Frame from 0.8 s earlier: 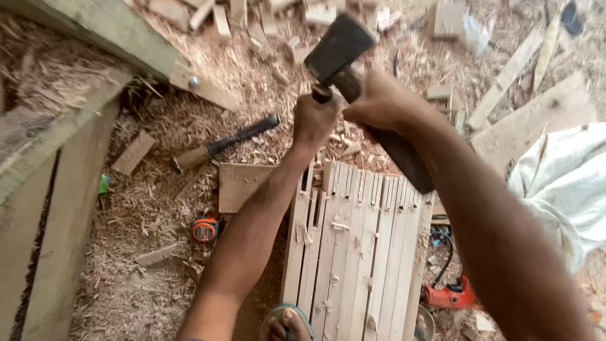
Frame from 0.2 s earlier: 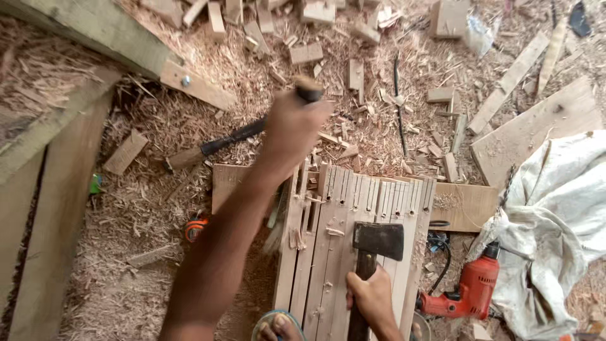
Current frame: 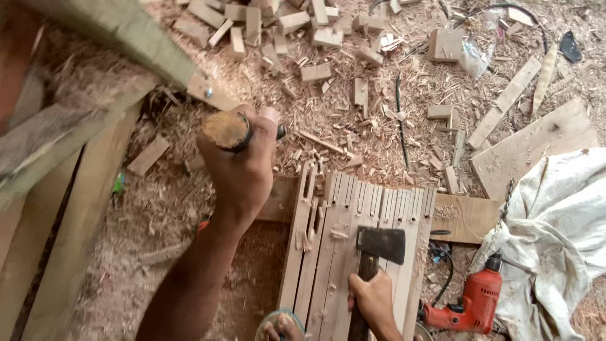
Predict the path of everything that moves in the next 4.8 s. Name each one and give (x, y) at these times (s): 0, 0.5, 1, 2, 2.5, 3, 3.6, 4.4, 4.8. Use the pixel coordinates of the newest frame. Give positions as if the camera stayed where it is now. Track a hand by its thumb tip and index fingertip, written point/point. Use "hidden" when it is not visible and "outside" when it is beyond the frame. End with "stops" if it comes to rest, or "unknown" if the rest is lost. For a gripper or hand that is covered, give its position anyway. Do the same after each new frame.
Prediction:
hatchet with dark handle: (369, 267) (365, 266) (364, 268) outside outside outside (405, 146) (384, 286) (386, 283)
chisel with worn wooden handle: (230, 134) (305, 164) (340, 162) (381, 136) (373, 129) (374, 133) (363, 138) (327, 156) (344, 158)
left hand: (268, 122)/(268, 143) (334, 134)/(335, 157) (368, 154)/(360, 167) (399, 132)/(394, 138) (392, 121)/(389, 130) (392, 125)/(390, 133) (390, 138)/(383, 149) (354, 143)/(350, 161) (369, 151)/(362, 165)
right hand: (352, 277)/(356, 285) (349, 275)/(354, 286) (349, 277)/(354, 282) (495, 127)/(510, 107) (528, 101)/(575, 37) (537, 87)/(577, 25) (414, 164)/(418, 132) (368, 296)/(372, 303) (369, 294)/(373, 301)

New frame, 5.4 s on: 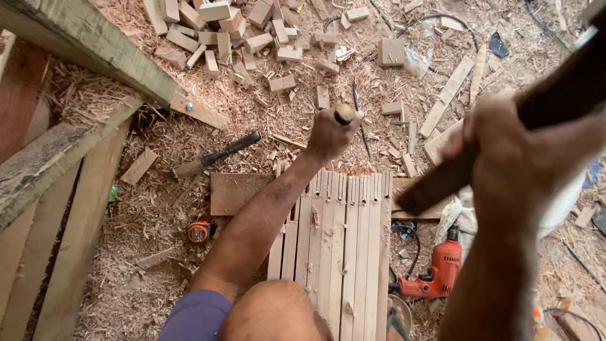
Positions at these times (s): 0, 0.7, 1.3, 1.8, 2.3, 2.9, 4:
hatchet with dark handle: (540, 104) (372, 120) (346, 156) (346, 135) (341, 130) (388, 178) (349, 247)
chisel with worn wooden handle: (342, 119) (332, 131) (320, 155) (315, 141) (315, 136) (313, 111) (311, 131)
left hand: (359, 112)/(354, 122) (346, 125)/(345, 135) (342, 133)/(339, 137) (331, 124)/(328, 132) (330, 131)/(331, 138) (332, 86)/(330, 98) (320, 98)/(323, 104)
right hand: (431, 131)/(443, 126) (371, 130)/(377, 120) (360, 186)/(361, 167) (349, 164)/(352, 143) (344, 164)/(347, 155) (371, 194)/(375, 205) (335, 252)/(336, 263)

